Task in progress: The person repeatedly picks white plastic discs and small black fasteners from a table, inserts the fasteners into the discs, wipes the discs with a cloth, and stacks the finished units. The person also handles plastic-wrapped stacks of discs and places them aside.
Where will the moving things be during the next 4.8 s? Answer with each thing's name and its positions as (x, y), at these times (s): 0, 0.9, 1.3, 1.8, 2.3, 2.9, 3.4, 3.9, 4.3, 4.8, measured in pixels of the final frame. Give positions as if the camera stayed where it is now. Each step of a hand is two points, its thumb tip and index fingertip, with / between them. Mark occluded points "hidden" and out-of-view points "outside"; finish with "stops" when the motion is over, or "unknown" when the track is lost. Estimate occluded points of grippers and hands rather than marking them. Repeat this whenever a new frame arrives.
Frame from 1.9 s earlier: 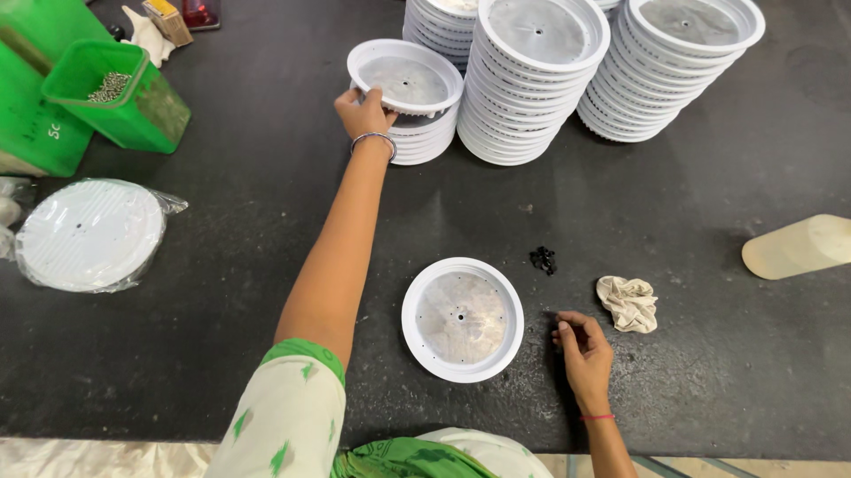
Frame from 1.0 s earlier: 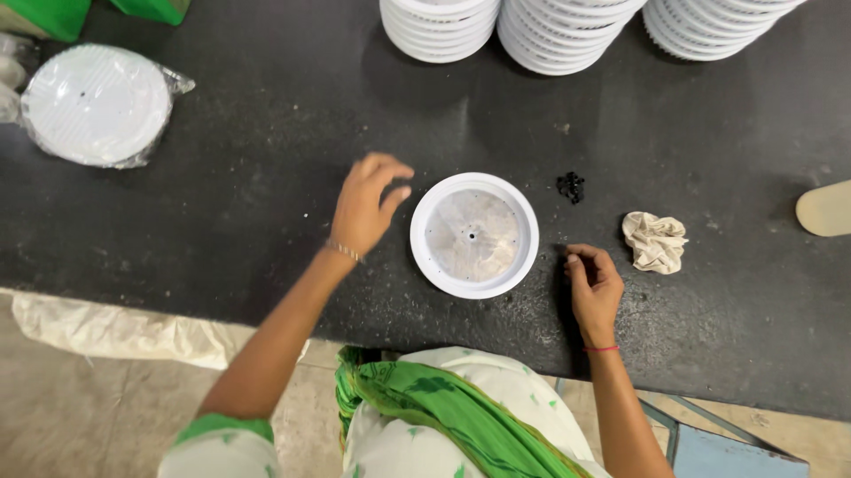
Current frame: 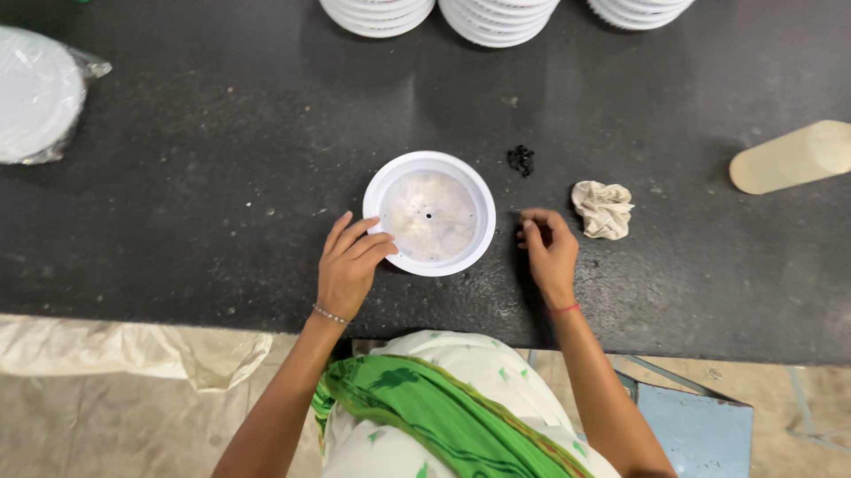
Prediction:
white plastic disc with metal inner plate: (428, 212) (382, 206) (386, 205) (384, 205) (383, 206) (386, 205) (387, 205) (355, 164) outside outside
small black fastener: hidden (527, 183) (511, 177) (383, 200) (385, 200) (391, 202) (383, 187) (372, 167) outside outside
left hand: (382, 248)/(393, 247) (312, 214)/(327, 207) (318, 215)/(331, 207) (324, 214)/(336, 204) (324, 215)/(337, 205) (324, 216)/(337, 205) (325, 215)/(340, 206) (326, 184)/(334, 168) outside outside
right hand: (528, 222)/(524, 215) (530, 186)/(534, 177) (511, 181)/(515, 171) (387, 204)/(381, 192) (390, 205)/(384, 195) (393, 205)/(365, 146) (398, 205)/(369, 137) (490, 210)/(506, 186) (480, 217)/(489, 199) (484, 216)/(491, 200)

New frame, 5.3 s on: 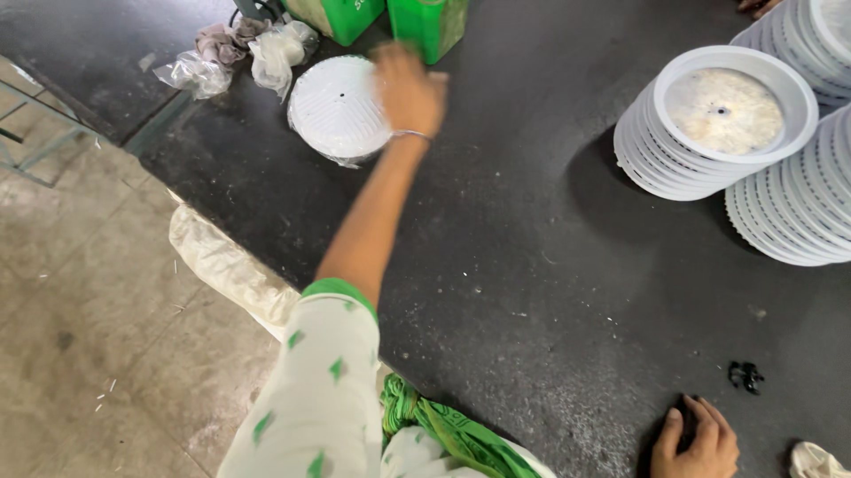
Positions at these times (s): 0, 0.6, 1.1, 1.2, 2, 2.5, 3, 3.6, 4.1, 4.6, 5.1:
white plastic disc with metal inner plate: (342, 105) (446, 179) (539, 312) (541, 314) (548, 359) (593, 384) (571, 378) (602, 390) (586, 405) (603, 359) (614, 378)
white plastic disc with metal inner plate: hidden hidden hidden hidden hidden (608, 472) (576, 453) (608, 463) (596, 477) hidden hidden
clear plastic bag: (343, 110) (444, 185) (540, 309) (542, 308) (542, 354) (589, 364) (593, 340) (611, 378) (593, 395) (605, 342) (483, 317)
left hand: (446, 64)/(410, 27) (439, 159)/(410, 120) (539, 292)/(510, 241) (549, 294)/(519, 241) (559, 397)/(552, 359) (630, 366)/(612, 355) (637, 341)/(617, 332) (654, 362)/(631, 354) (697, 417)/(679, 407) (526, 324)/(533, 318) (418, 273)/(429, 285)
right hand: (674, 415)/(684, 413) (617, 353)/(628, 339) (630, 315)/(600, 304) (640, 312)/(604, 297) (584, 382)/(580, 373) (710, 431)/(729, 424) (601, 463)/(603, 413) outside (618, 461)/(610, 410) (678, 403)/(655, 365) (666, 410)/(657, 389)

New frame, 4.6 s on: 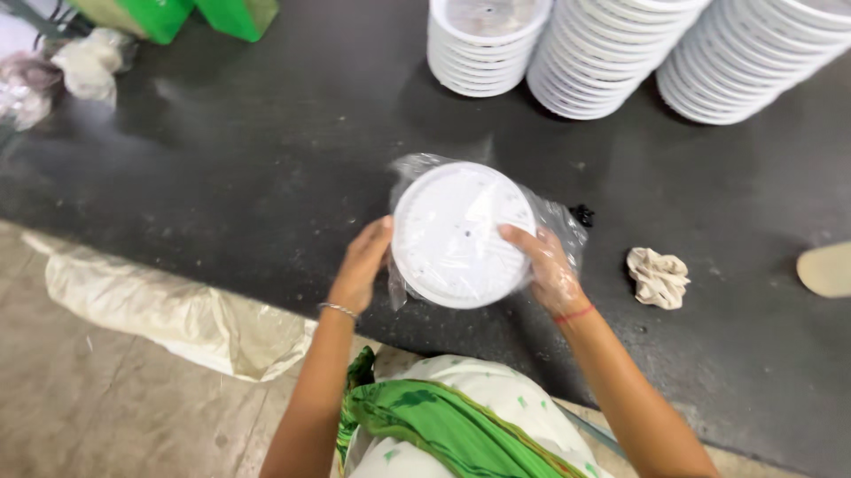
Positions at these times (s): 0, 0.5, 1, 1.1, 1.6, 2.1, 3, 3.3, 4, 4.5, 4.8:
white plastic disc with metal inner plate: (464, 234) (488, 256) (498, 199) (497, 199) (498, 204) (502, 223) (476, 214) stops
clear plastic bag: (479, 231) (380, 256) (357, 275) (277, 292) hidden hidden hidden hidden hidden hidden hidden
small black fastener: hidden hidden hidden hidden hidden hidden hidden hidden (576, 246) (574, 251) (511, 215)
left hand: (386, 221)/(399, 221) (292, 218)/(306, 227) (331, 313)/(335, 309) (272, 333)/(273, 326) (261, 276)/(238, 261) (285, 268)/(272, 252) (233, 305)/(208, 298) (183, 313)/(156, 308) (371, 229)/(361, 211) (397, 222)/(393, 204) (403, 221)/(399, 203)
right hand: (504, 230)/(495, 217) (526, 257)/(522, 249) (542, 200)/(531, 192) (538, 198)/(527, 187) (542, 206)/(535, 195) (551, 234)/(546, 238) (547, 241)/(530, 245) (588, 241)/(592, 232) (578, 250)/(580, 245) (574, 253)/(578, 243) (512, 220)/(514, 208)

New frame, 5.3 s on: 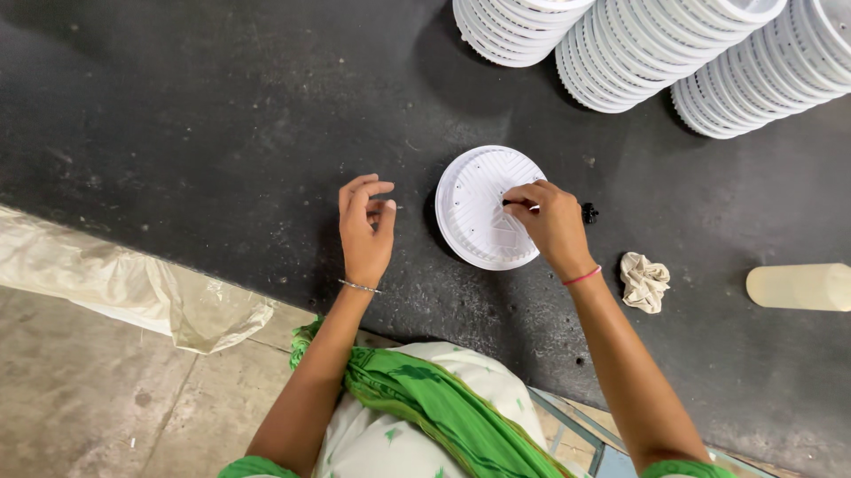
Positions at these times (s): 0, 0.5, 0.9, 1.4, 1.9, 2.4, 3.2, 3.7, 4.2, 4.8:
white plastic disc with metal inner plate: (493, 207) (493, 207) (493, 207) (493, 207) (497, 207) (533, 276) (427, 224) (404, 194) (476, 54) outside
small black fastener: (505, 202) (506, 203) (506, 202) (505, 203) (504, 203) (539, 273) (423, 224) (400, 194) (467, 61) outside
left hand: (390, 203)/(390, 188) (382, 203)/(383, 189) (403, 202)/(402, 187) (390, 201)/(389, 188) (452, 201)/(438, 173) (438, 230)/(433, 227) (307, 193)/(378, 203) (316, 178)/(352, 174) (387, 30)/(416, 24) outside
right hand: (507, 209)/(506, 196) (508, 210)/(508, 196) (507, 204)/(524, 138) (509, 213)/(512, 146) (525, 204)/(558, 158) (590, 296)/(577, 288) (494, 285)/(459, 280) (551, 261)/(562, 242) (573, 279)/(575, 271) (573, 279)/(574, 272)

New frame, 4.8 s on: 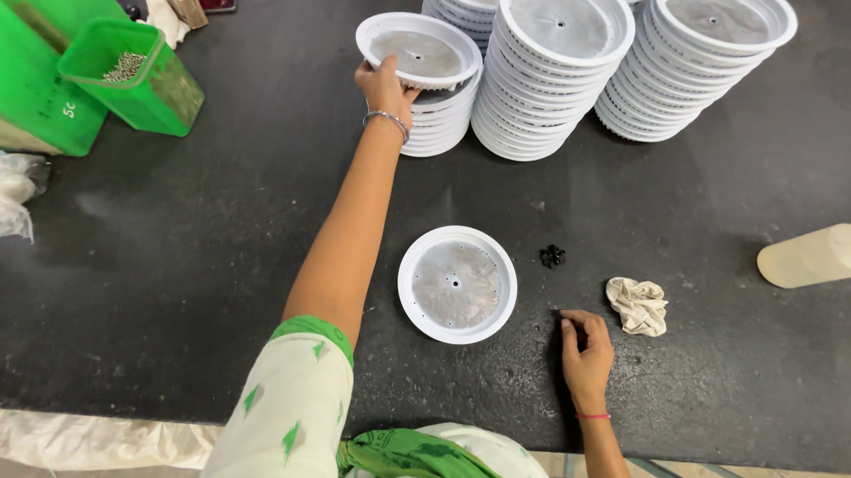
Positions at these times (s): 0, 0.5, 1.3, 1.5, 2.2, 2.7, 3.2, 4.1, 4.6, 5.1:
white plastic disc with metal inner plate: (418, 50) (419, 77) stops
white plastic disc with metal inner plate: (456, 284) (456, 284) (466, 291) (486, 296) (430, 327) stops
small black fastener: hidden hidden hidden hidden hidden hidden hidden (565, 273) (565, 274) (482, 307)
left hand: (392, 39)/(379, 32) (386, 86)/(337, 59) (454, 339)/(464, 327) (440, 325)/(437, 308) (370, 319)/(368, 308) (369, 321)/(365, 310) (377, 312)/(372, 301) (367, 324)/(365, 311) (369, 324)/(367, 310) (374, 321)/(370, 308)
right hand: (567, 322)/(567, 314) (562, 323)/(561, 316) (568, 296)/(569, 287) (567, 269)/(564, 258) (568, 274)/(568, 268) (568, 267)/(570, 261) (563, 246)/(569, 245) (570, 274)/(572, 271) (572, 280)/(576, 269) (488, 315)/(487, 301)

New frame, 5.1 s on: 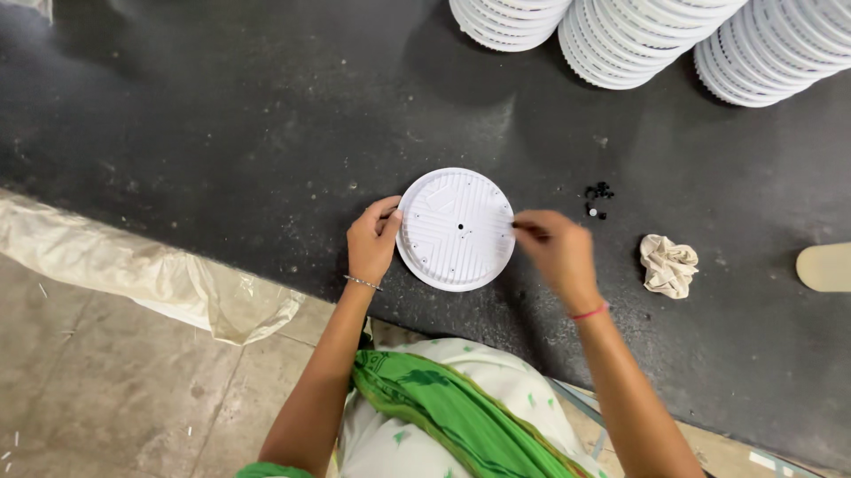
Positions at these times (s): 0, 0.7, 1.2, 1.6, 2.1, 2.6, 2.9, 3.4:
white plastic disc with metal inner plate: (456, 228) (457, 228) (457, 228) (457, 228) (451, 230) outside outside outside
small black fastener: (513, 224) (464, 225) (464, 226) hidden hidden hidden outside outside
left hand: (398, 213)/(396, 200) (404, 212)/(402, 196) (407, 213)/(403, 196) (406, 215)/(406, 201) (403, 215)/(410, 208) (455, 56)/(460, 24) outside outside
right hand: (517, 233)/(520, 219) (469, 231)/(467, 224) (470, 225)/(470, 167) (471, 233)/(460, 168) (463, 223)/(470, 158) (535, 236)/(548, 216) stops

